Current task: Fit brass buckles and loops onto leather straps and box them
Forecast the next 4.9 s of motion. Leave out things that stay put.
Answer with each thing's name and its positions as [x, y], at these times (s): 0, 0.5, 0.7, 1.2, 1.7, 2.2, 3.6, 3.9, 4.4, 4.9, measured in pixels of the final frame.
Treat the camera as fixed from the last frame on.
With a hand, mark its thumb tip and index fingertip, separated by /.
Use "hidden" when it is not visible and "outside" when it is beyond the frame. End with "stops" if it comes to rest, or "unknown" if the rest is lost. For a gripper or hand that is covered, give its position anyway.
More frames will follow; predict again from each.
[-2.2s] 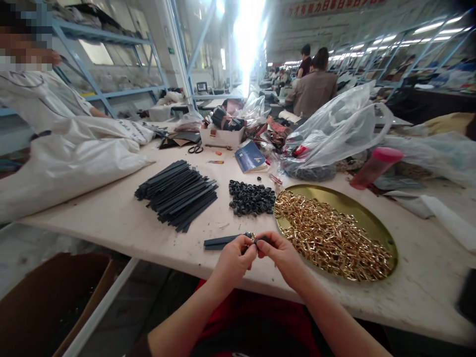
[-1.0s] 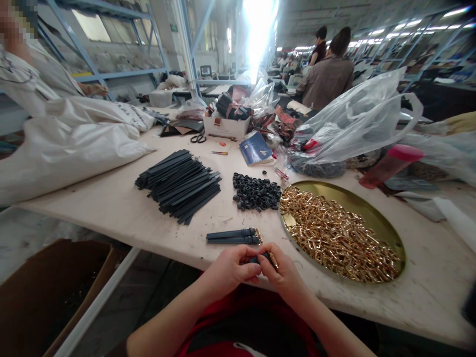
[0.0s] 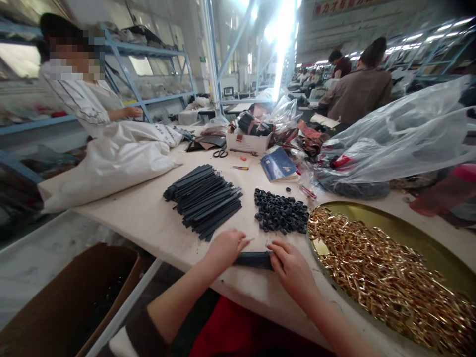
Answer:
black leather strap: hidden [231, 212] [260, 255] [261, 300] [253, 280] [267, 272] [286, 292] [286, 296] [276, 269] [271, 297]
small black leather loop: hidden hidden hidden hidden hidden [295, 260] [297, 286] [287, 295] hidden hidden
left hand: [248, 240]/[245, 241] [228, 220]/[227, 221] [254, 265]/[255, 268] [272, 271]/[276, 270] [262, 261]/[267, 256] [277, 272]/[277, 269] [289, 299]/[283, 307] [288, 304]/[285, 312] [279, 271]/[281, 279] [284, 269]/[288, 275]
right hand: [272, 256]/[266, 250] [276, 249]/[273, 237] [294, 247]/[288, 250] [286, 228]/[285, 231] [282, 234]/[286, 238] [299, 258]/[294, 254] [300, 288]/[296, 280] [288, 295]/[284, 289] [309, 252]/[308, 243] [315, 235]/[317, 236]

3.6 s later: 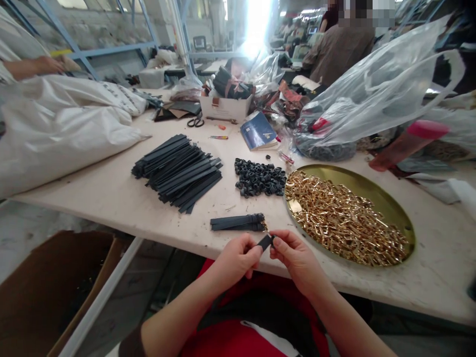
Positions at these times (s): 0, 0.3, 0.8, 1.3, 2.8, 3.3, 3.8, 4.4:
black leather strap: [262, 246] [261, 249] [253, 228] [248, 252] [264, 219] [268, 235] [268, 252] [265, 255]
brass buckle: hidden hidden hidden hidden [280, 214] [264, 236] [260, 252] [258, 258]
small black leather loop: [271, 239] [262, 248] hidden hidden hidden hidden hidden hidden
left hand: [264, 251]/[258, 258] [263, 255]/[260, 261] [256, 230]/[257, 236] [260, 227]/[264, 232] [261, 223]/[261, 233] [271, 242]/[267, 249] [264, 258]/[262, 270] [264, 262]/[258, 275]
right hand: [273, 240]/[271, 235] [264, 248]/[261, 243] [283, 210]/[282, 203] [289, 197]/[291, 198] [278, 206]/[280, 213] [269, 235]/[268, 238] [265, 256]/[267, 255] [264, 255]/[268, 261]

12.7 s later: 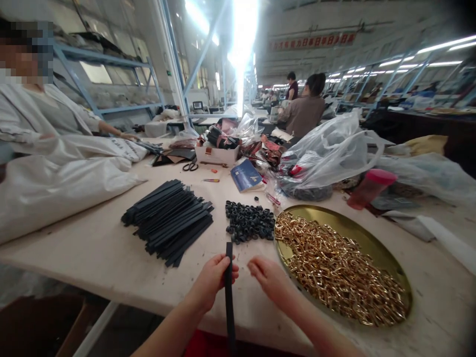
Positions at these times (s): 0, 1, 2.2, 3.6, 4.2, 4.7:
black leather strap: [229, 296] [250, 294] [234, 283] [242, 284] [256, 304] [254, 303]
brass buckle: hidden hidden [278, 246] [261, 278] [253, 305] [247, 305]
left hand: [233, 259]/[237, 260] [249, 298]/[249, 313] [244, 268]/[248, 276] [246, 288]/[249, 299] [258, 311]/[256, 322] [255, 310]/[251, 322]
right hand: [248, 262]/[248, 271] [254, 292]/[251, 286] [278, 250]/[280, 254] [265, 277]/[263, 273] [261, 301]/[262, 310] [257, 304]/[258, 305]

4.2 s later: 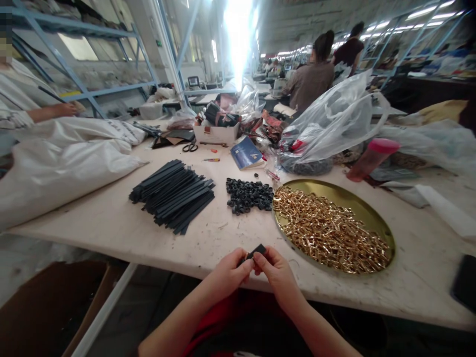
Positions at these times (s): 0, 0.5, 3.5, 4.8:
black leather strap: [251, 256] [240, 254] [230, 290] [245, 257]
brass buckle: [249, 257] [245, 257] [245, 258] [272, 262]
left hand: [253, 260]/[252, 269] [250, 260]/[247, 269] [246, 267]/[249, 257] [253, 267]/[253, 263]
right hand: [255, 253]/[256, 260] [252, 256]/[253, 257] [246, 257]/[247, 264] [256, 261]/[256, 265]

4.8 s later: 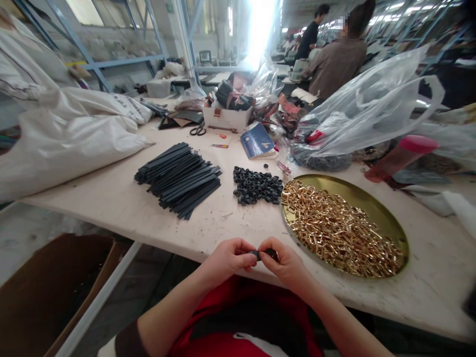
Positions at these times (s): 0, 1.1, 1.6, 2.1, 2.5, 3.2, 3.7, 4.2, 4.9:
black leather strap: [258, 255] [240, 237] [227, 236] stops
black leather strap: hidden hidden hidden [230, 254] [231, 256] [245, 243] [256, 241] [260, 241] [243, 221]
brass buckle: [276, 255] [260, 239] [259, 235] stops
small black leather loop: [257, 255] [245, 239] [245, 234] [252, 231] stops
small black leather loop: hidden hidden hidden hidden hidden [267, 218] [266, 229] [264, 235] hidden
left hand: [258, 259]/[257, 255] [244, 241]/[241, 249] [196, 184]/[199, 185] [239, 233]/[246, 228] [239, 235]/[247, 229] [255, 231]/[259, 240] [253, 243]/[257, 250] [257, 244]/[260, 252] [245, 219]/[246, 223]
right hand: [260, 254]/[260, 257] [249, 237]/[243, 236] [251, 227]/[249, 228] [270, 199]/[269, 200] [266, 204]/[267, 206] [271, 219]/[270, 212] [269, 232]/[267, 223] [269, 232]/[264, 228] [286, 191]/[284, 192]

